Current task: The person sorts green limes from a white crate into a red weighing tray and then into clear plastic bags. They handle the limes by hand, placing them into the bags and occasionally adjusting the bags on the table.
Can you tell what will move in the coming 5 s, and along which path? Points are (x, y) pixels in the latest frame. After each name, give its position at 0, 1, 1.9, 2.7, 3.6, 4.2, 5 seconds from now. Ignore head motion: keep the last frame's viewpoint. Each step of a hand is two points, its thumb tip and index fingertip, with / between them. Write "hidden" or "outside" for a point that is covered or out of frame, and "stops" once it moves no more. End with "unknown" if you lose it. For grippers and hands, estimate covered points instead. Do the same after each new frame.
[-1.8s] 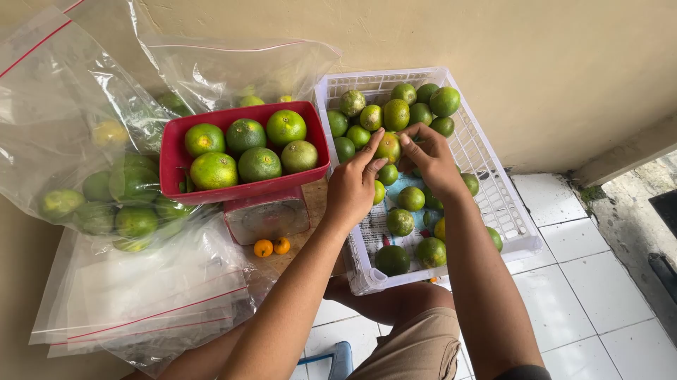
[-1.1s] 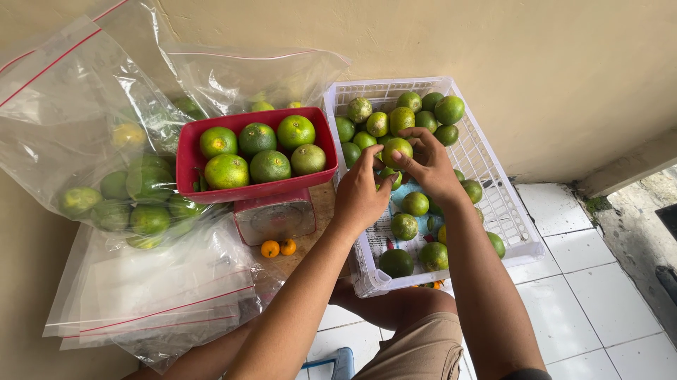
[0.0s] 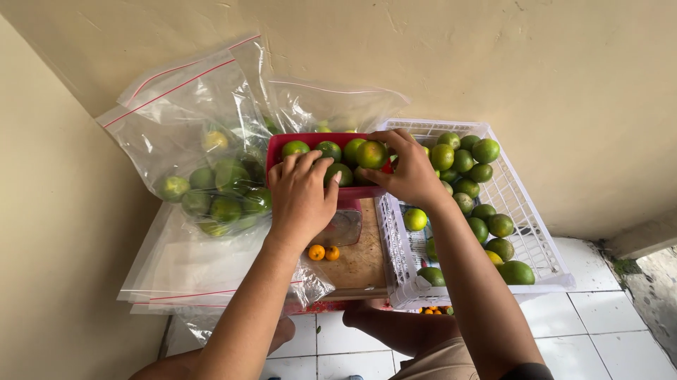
yellow-green lime: (371, 155) (355, 152) (352, 145) stops
clear zip bag full of limes: (201, 153) (201, 153) (201, 153) (206, 146) (216, 157) (201, 170) (196, 171)
left hand: (337, 176)/(331, 163) (334, 189)/(330, 179) (210, 219)/(185, 205) (213, 203)/(173, 182) (134, 134)/(108, 141) (137, 161)/(132, 163) (132, 164)/(132, 171)
right hand: (365, 174)/(369, 136) (354, 174)/(355, 142) (265, 269)/(252, 239) (257, 258)/(248, 224) (259, 262)/(249, 239) (230, 121)/(211, 87) (228, 128)/(231, 129)

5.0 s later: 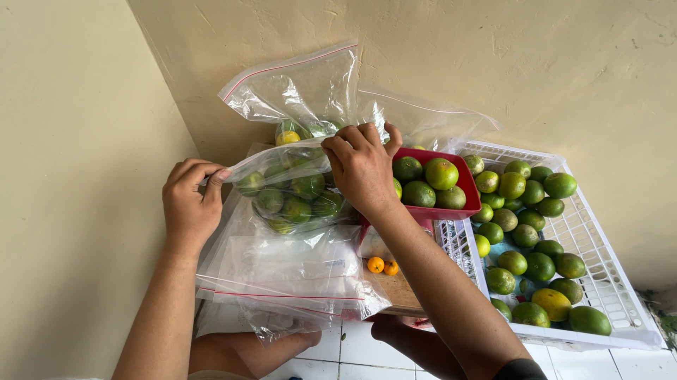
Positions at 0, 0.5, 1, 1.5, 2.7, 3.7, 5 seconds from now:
clear zip bag full of limes: (288, 184) (290, 188) (294, 189) (312, 176) stops
clear zip bag with red seal: (280, 264) (280, 264) (280, 264) (280, 264) (282, 276) (278, 269) (309, 246)
left hand: (226, 168)/(225, 174) (237, 176)/(237, 172) (239, 175)/(234, 175) (224, 197)/(184, 185) (290, 294)/(266, 249) (300, 285)/(301, 279) (260, 255)/(259, 246)
right hand: (325, 146)/(327, 146) (321, 150)/(327, 149) (325, 150)/(331, 152) (299, 263)/(295, 245) (318, 257)/(321, 261) (326, 285)/(325, 275) (388, 231)/(398, 223)

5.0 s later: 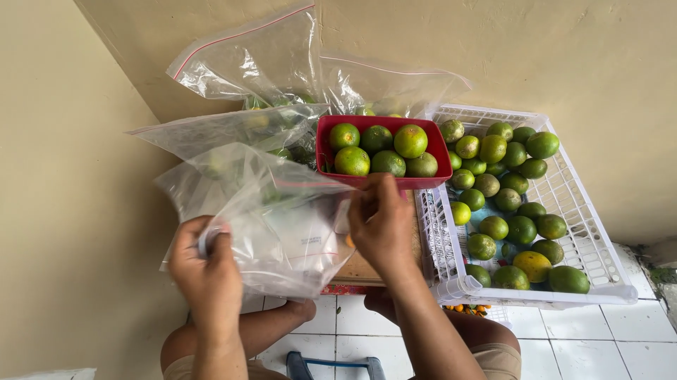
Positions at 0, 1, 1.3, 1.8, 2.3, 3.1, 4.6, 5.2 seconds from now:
yellow-green lime: (410, 140) (411, 141) (320, 232) (290, 242) (211, 258) stops
bright green lime: (351, 161) (351, 161) (351, 161) (351, 161) (351, 161) (347, 161) (305, 214) (221, 299)
clear zip bag with red seal: (264, 222) (282, 235) (277, 234) (271, 230) (270, 227) (282, 244) (280, 240) (273, 237)
left hand: (222, 235)/(221, 225) (260, 208)/(263, 189) (268, 214)/(278, 202) (261, 219)/(272, 206) (258, 216)/(268, 196) (272, 218)/(286, 204) (286, 188)/(292, 169) (271, 190)/(282, 175)
right hand: (356, 198)/(364, 190) (397, 150)/(413, 126) (316, 209)/(302, 214) (313, 221)/(317, 207) (309, 231)/(313, 200) (340, 174)/(361, 148) (299, 232)/(302, 200) (307, 230)/(305, 205)

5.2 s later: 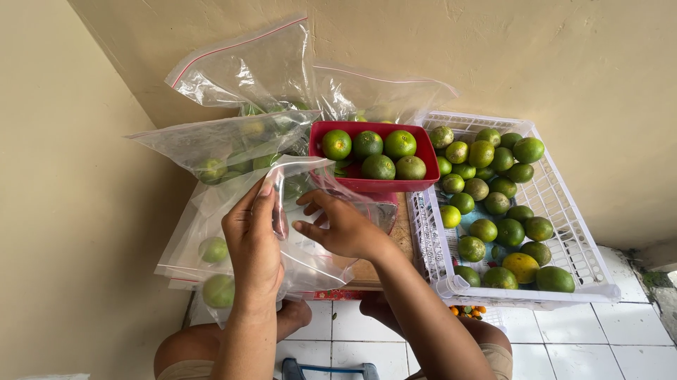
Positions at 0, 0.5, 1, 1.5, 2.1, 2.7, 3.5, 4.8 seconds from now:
yellow-green lime: (214, 250) (210, 263) (302, 252) hidden hidden hidden (264, 244) hidden
bright green lime: (219, 290) (261, 251) (303, 212) (303, 218) hidden hidden (291, 217) hidden
green lime with yellow spot: (336, 144) (336, 144) (340, 140) (344, 137) (356, 184) (290, 199) (298, 237) hidden
dull green lime: (378, 168) (378, 168) (378, 168) (378, 168) (378, 168) (378, 168) hidden (402, 140)
clear zip bag with red seal: (270, 232) (282, 231) (298, 166) (308, 189) (313, 197) (296, 198) (293, 190) (333, 195)
left hand: (268, 188)/(279, 174) (266, 184)/(275, 170) (219, 76)/(242, 83) (252, 133)/(262, 117) (283, 141)/(288, 121) (263, 139)/(276, 140) (246, 146)/(237, 118) (306, 172)/(309, 159)
right hand: (302, 228)/(301, 205) (345, 157)/(349, 146) (336, 157)/(341, 131) (340, 149)/(348, 127) (340, 218)/(352, 146) (300, 204)/(295, 178) (355, 164)/(354, 164) (424, 113)/(409, 122)

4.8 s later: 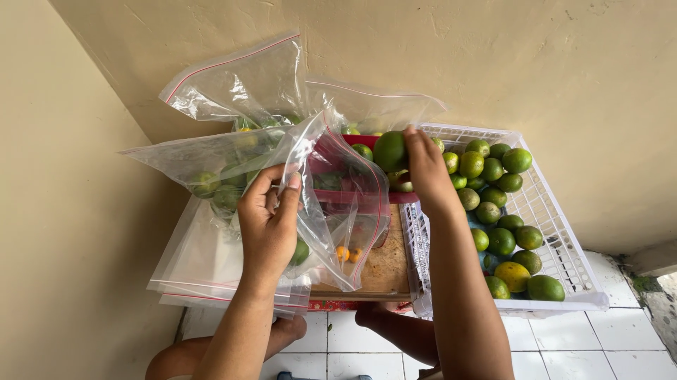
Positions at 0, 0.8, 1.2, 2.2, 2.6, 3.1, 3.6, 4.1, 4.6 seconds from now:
dull green lime: (390, 151) (313, 186) (289, 195) hidden hidden hidden hidden hidden hidden
pale olive lime: (402, 182) (402, 182) (402, 182) (376, 172) (374, 173) (381, 159) (357, 182) (283, 209) hidden
clear zip bag with red seal: (323, 206) (305, 208) (292, 212) (292, 210) (296, 213) (299, 213) (297, 214) (287, 217) (287, 213)
left hand: (296, 183)/(299, 170) (282, 173)/(290, 165) (255, 171)/(268, 167) (244, 180)/(255, 163) (266, 185)/(268, 170) (270, 187)/(275, 176) (273, 187)/(276, 175) (261, 183)/(267, 170) (254, 182)/(262, 172)
right hand: (412, 125)/(397, 133) (301, 210)/(312, 163) (280, 217)/(284, 172) (357, 173)/(376, 158) (360, 180)/(383, 162) (375, 161)/(388, 146) (384, 152)/(355, 154) (279, 230)/(282, 194) (287, 218)/(279, 197)

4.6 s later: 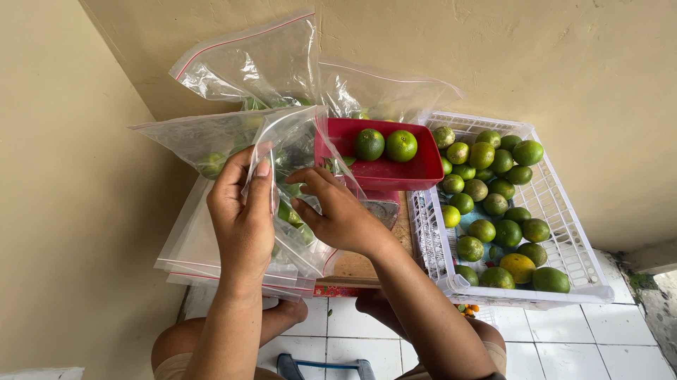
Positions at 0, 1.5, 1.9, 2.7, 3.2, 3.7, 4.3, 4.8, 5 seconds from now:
dark green lime: (368, 145) (361, 148) (359, 143) (300, 213) (297, 235) (309, 244) stops
glossy green lime: (401, 146) (401, 146) (401, 146) (401, 146) (401, 146) (392, 147) (389, 148) (391, 144) (392, 168)
clear zip bag with red seal: (298, 197) (306, 206) (307, 205) (301, 206) (299, 203) (306, 207) (309, 209) stops
right hand: (296, 203)/(288, 181) (356, 161)/(368, 139) (350, 157)/(370, 133) (297, 242)/(296, 194) (298, 223)/(291, 179) (359, 154)/(372, 135) (379, 160)/(386, 137) (373, 155)/(395, 123) (406, 149)/(388, 141)

